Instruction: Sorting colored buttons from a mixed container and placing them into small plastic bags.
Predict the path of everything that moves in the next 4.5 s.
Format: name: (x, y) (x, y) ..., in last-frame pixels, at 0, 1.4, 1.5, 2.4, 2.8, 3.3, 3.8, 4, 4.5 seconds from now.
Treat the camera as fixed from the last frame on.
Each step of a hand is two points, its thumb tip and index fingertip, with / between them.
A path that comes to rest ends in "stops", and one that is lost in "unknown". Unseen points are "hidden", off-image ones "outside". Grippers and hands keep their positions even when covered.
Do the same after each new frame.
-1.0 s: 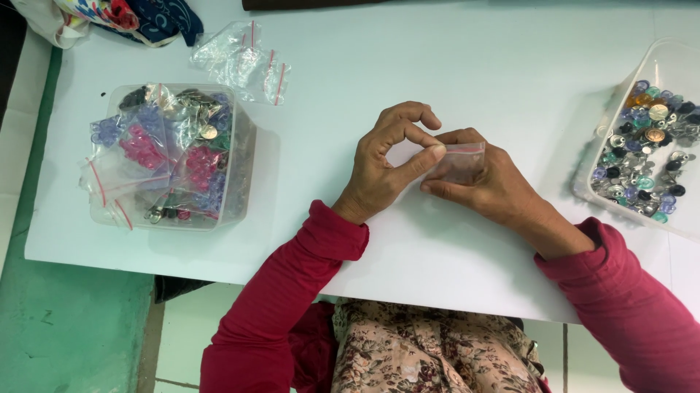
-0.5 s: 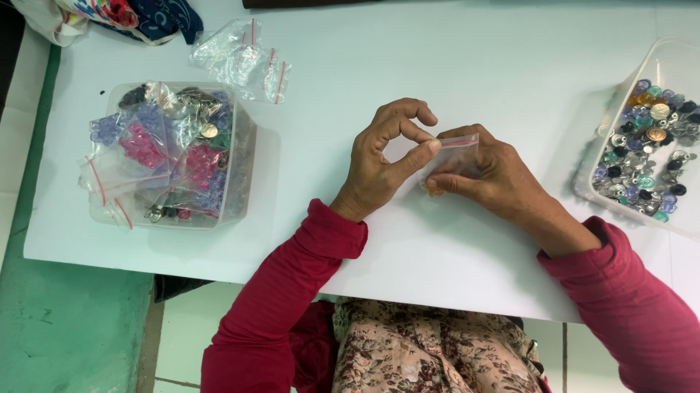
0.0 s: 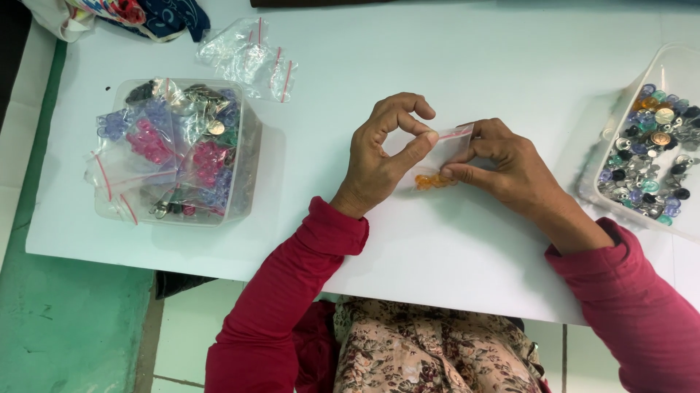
small zip bag of orange buttons: (444, 158) (451, 139) (451, 139) (456, 154) (460, 154) (453, 149) (445, 142) (430, 155) (260, 125)
left hand: (433, 137)/(429, 141) (442, 150)/(438, 151) (444, 151)/(439, 154) (446, 147)/(436, 145) (448, 152)/(440, 151) (441, 143)/(435, 140) (431, 141)/(427, 135) (414, 151)/(416, 140) (134, 194)/(116, 172)
right hand: (445, 172)/(451, 171) (466, 148)/(469, 148) (467, 146)/(470, 144) (450, 166)/(454, 159) (442, 167)/(446, 163) (446, 167)/(451, 168) (458, 157)/(453, 157) (445, 170)/(432, 158) (264, 137)/(255, 116)

